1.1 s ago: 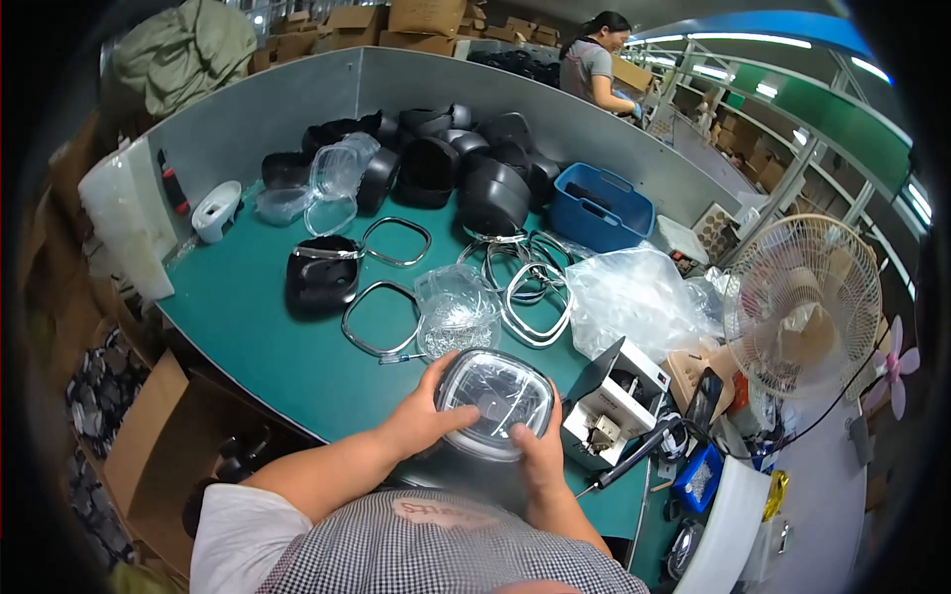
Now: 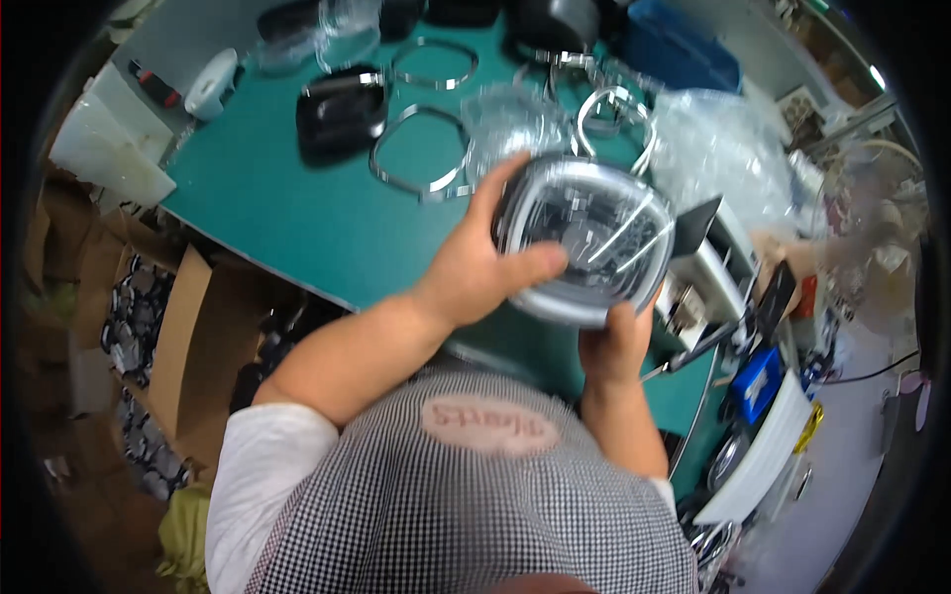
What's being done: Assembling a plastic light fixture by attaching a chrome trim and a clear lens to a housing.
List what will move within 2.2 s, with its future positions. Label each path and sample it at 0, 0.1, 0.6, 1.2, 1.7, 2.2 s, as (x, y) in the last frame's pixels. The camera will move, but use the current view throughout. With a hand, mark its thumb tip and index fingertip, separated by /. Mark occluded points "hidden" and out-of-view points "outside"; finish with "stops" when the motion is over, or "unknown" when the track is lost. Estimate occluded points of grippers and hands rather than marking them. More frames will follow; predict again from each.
black light fixture with clear lens: (584, 238) (581, 235) (611, 227) (546, 206) (544, 221) (519, 275)
left hand: (566, 260)/(525, 161) (559, 259)/(521, 158) (567, 331)/(560, 212) (523, 208)/(507, 166) (498, 199)/(519, 187) (496, 263)/(470, 209)
right hand: (624, 309)/(638, 235) (613, 306)/(633, 228) (581, 280)/(691, 234) (508, 299)/(496, 261) (633, 248)/(643, 214) (557, 286)/(578, 238)

